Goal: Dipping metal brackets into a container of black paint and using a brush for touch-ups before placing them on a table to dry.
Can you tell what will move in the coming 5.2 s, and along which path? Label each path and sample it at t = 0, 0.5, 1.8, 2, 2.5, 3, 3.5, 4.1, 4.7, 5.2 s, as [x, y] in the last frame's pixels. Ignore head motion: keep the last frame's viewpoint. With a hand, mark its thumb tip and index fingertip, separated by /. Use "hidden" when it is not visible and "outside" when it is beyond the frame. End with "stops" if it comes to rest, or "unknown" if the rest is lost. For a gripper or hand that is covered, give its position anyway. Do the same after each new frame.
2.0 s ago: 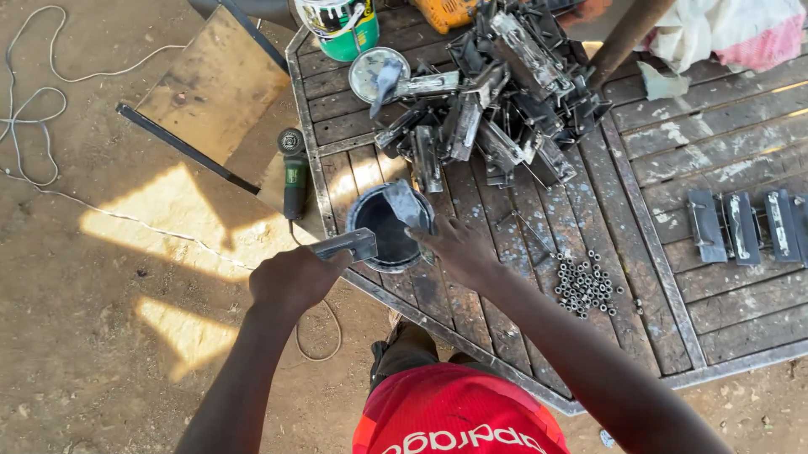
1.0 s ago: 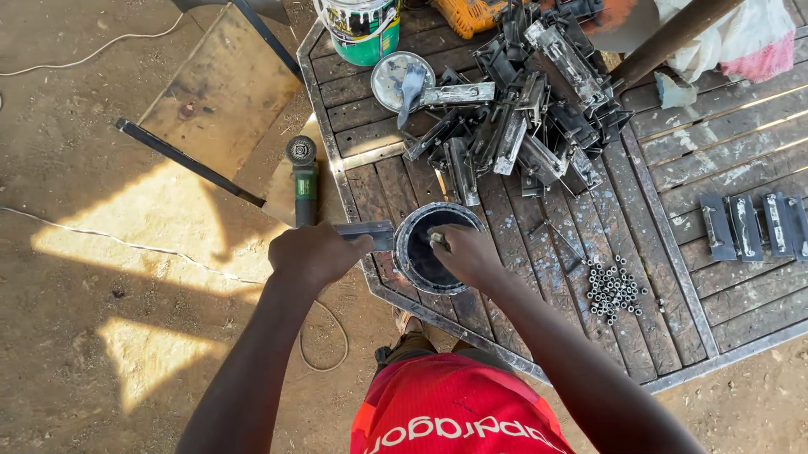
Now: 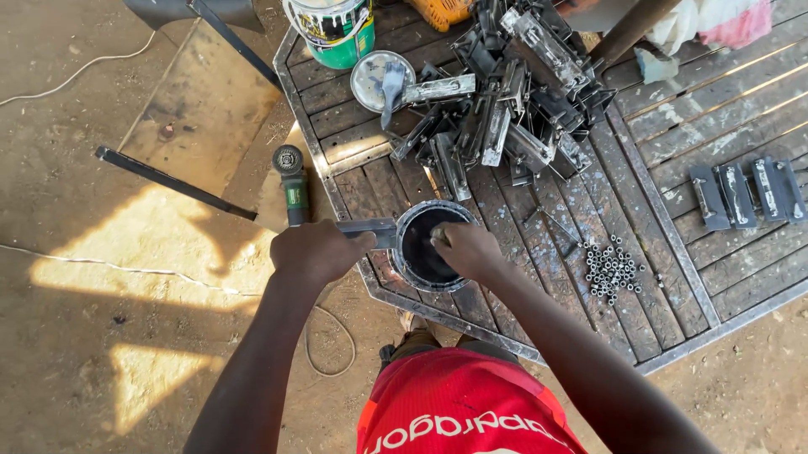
paintbrush: [439, 236] [442, 236] [491, 232] [493, 229] [470, 227] [483, 230] [480, 229] [533, 217] [539, 193] [558, 172]
grey metal angle bracket: [366, 233] [360, 234] [368, 232] [379, 230] [403, 225] [408, 233] [412, 227] [399, 231] [434, 236] [443, 238]
left hand: [375, 232]/[330, 243] [371, 235]/[325, 247] [375, 226]/[331, 240] [392, 221]/[344, 235] [423, 219]/[372, 239] [428, 225]/[376, 245] [434, 218]/[378, 240] [396, 205]/[384, 250] [412, 205]/[410, 252] [409, 207]/[415, 253]
right hand: [435, 239]/[440, 237] [436, 246]/[444, 237] [504, 227]/[501, 225] [520, 215]/[512, 219] [494, 212]/[489, 218] [506, 218]/[501, 225] [508, 216]/[502, 222] [557, 208]/[551, 211] [562, 171]/[553, 182] [593, 150]/[572, 161]

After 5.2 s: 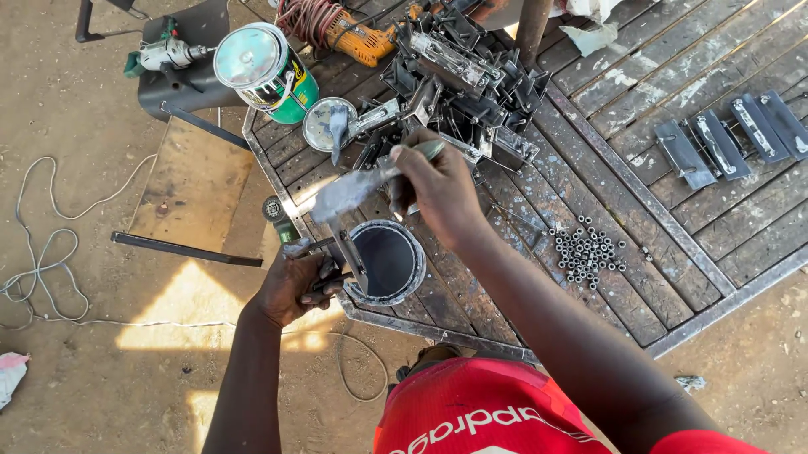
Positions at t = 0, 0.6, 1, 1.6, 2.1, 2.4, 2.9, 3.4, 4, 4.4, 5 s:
paintbrush: [376, 178] [408, 187] [454, 190] [467, 166] [518, 195] [569, 154] [558, 230] [543, 233] [582, 264] stops
grey metal angle bracket: [346, 252] [354, 250] [372, 251] [411, 266] [436, 267] [436, 256] [423, 315] [427, 321] [490, 275] [499, 262] [507, 259]
thin metal strip with two bolts: [520, 224] [520, 224] [520, 224] [520, 224] [520, 224] [520, 224] [514, 222] [508, 219] [530, 239] [535, 245] [540, 242]
left hand: [301, 231]/[325, 270] [308, 241]/[338, 273] [326, 241]/[355, 276] [366, 246]/[394, 288] [394, 243]/[418, 287] [432, 242]/[430, 278] [443, 352]/[405, 343] [457, 366]/[413, 342] [506, 329]/[470, 286] [516, 319]/[479, 266] [523, 318]/[485, 264]
right hand: [398, 152]/[390, 165] [425, 167]/[420, 177] [472, 190]/[461, 179] [491, 160]/[473, 149] [545, 182]/[530, 170] [587, 140]/[585, 136] [540, 223]/[539, 211] [524, 231]/[519, 212] [553, 271]/[548, 258] [562, 274]/[553, 258] [562, 273]/[556, 250]

